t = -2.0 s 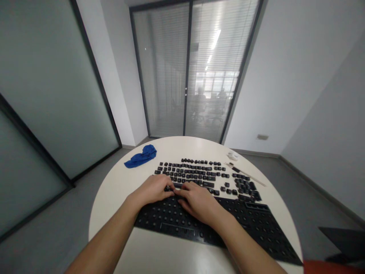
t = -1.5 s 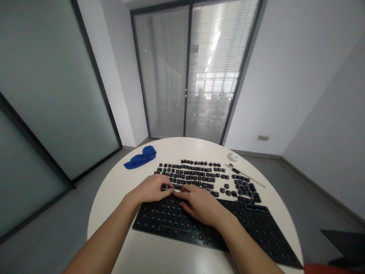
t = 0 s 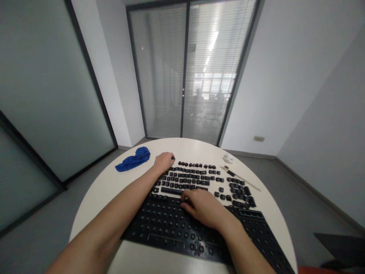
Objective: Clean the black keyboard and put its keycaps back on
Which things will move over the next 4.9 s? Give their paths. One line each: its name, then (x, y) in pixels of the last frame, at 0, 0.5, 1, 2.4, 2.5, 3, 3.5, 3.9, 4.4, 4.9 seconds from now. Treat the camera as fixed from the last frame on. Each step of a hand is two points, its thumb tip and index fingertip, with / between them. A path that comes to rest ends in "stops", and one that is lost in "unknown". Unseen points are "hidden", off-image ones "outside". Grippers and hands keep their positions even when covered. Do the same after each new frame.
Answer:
black keycap: (173, 158) (172, 183) (171, 199) stops
left hand: (174, 161)/(174, 160) (172, 185)/(175, 180) (171, 202)/(172, 198) (170, 202)/(173, 198) (170, 202)/(173, 198) (171, 201)/(172, 199) (172, 201)/(174, 199) (171, 201)/(173, 199) (172, 202)/(173, 199) (172, 196)/(171, 197)
right hand: (185, 204)/(182, 202) (184, 202)/(183, 203) (185, 202)/(184, 202) (179, 202)/(171, 201) (177, 200)/(173, 200) (174, 195)/(174, 199) (177, 195)/(175, 197) (174, 198)/(174, 201) stops

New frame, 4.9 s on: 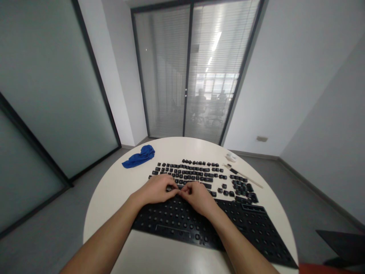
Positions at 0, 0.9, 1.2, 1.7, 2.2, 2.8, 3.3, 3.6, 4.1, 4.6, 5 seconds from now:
black keycap: (184, 161) (184, 161) (184, 159) (182, 159) (185, 178) (185, 184) (187, 191) (186, 191) (186, 193) stops
left hand: (178, 190)/(177, 192) (182, 161)/(185, 158) (184, 162)/(185, 159) (183, 160)/(185, 159) (181, 181)/(188, 176) (183, 187)/(187, 184) (182, 195)/(187, 194) stops
right hand: (181, 193)/(181, 197) (189, 204)/(188, 199) (190, 204)/(188, 198) (191, 194)/(192, 196) (188, 183)/(188, 179) (188, 182)/(189, 189) (188, 184)/(190, 192) (188, 189)/(189, 194) (189, 193)/(190, 196) (189, 194)/(190, 196) (186, 193)/(190, 198)

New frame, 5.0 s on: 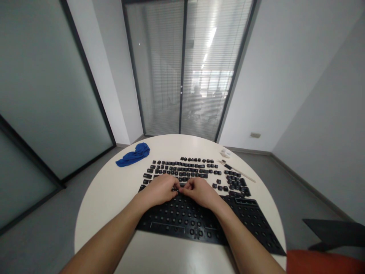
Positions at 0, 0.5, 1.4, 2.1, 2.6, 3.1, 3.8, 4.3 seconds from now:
black keycap: (182, 158) (182, 158) (182, 158) (180, 157) (180, 163) (184, 187) (182, 192) (182, 193)
right hand: (181, 190)/(185, 194) (181, 191)/(183, 194) (189, 168)/(190, 170) (181, 158)/(180, 157) (180, 165)/(177, 164) (188, 193)/(181, 183) (185, 196)/(178, 187) (185, 196)/(179, 187)

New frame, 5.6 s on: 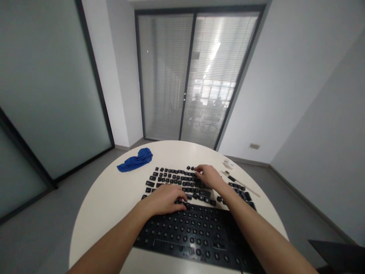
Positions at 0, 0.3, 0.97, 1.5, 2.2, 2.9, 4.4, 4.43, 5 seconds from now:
black keycap: (188, 167) (188, 167) (187, 167) (194, 205) (194, 207) stops
right hand: (197, 173)/(195, 171) (191, 167)/(189, 163) (187, 167)/(186, 165) (193, 209)/(194, 205) (196, 209)/(193, 209) (197, 210)/(193, 209) (198, 167)/(195, 164) (197, 167)/(195, 163) (191, 167)/(188, 164)

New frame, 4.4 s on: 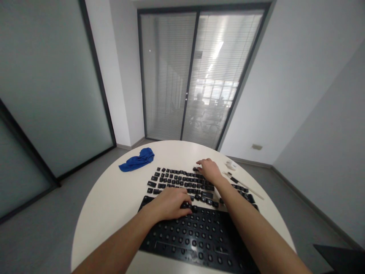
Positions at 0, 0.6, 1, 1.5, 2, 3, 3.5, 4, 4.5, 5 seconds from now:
black keyboard: (203, 240) (203, 240) (203, 240) (203, 240) (203, 240) (203, 240) (203, 240) (198, 240) (193, 239) (193, 237)
black keycap: (195, 169) (192, 165) (201, 193) (203, 210) (202, 209) (201, 210) (201, 211) (193, 211) stops
left hand: (191, 213)/(190, 206) (191, 213)/(191, 207) (191, 212)/(190, 207) (191, 212)/(191, 208) (191, 213)/(191, 207) (191, 212)/(191, 208) (191, 213)/(190, 208) (183, 214)/(183, 209) stops
right hand: (199, 168)/(197, 164) (193, 168)/(190, 165) (203, 196)/(197, 189) (205, 213)/(200, 207) (205, 214)/(200, 207) (205, 214)/(201, 209) (206, 216)/(202, 212) (210, 238)/(197, 210) (201, 216)/(195, 207) (206, 170)/(202, 166)

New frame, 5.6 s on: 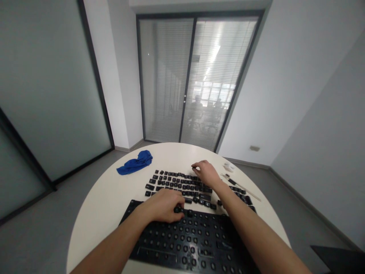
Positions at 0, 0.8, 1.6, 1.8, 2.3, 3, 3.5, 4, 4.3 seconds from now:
black keycap: (194, 167) (197, 214) stops
right hand: (194, 169)/(192, 167) (198, 216)/(193, 215) (199, 219)/(194, 213) (198, 218)/(195, 214) (198, 217)/(195, 213) (199, 218)/(194, 215) (203, 177)/(199, 173) (200, 173)/(197, 172) (200, 172)/(197, 171)

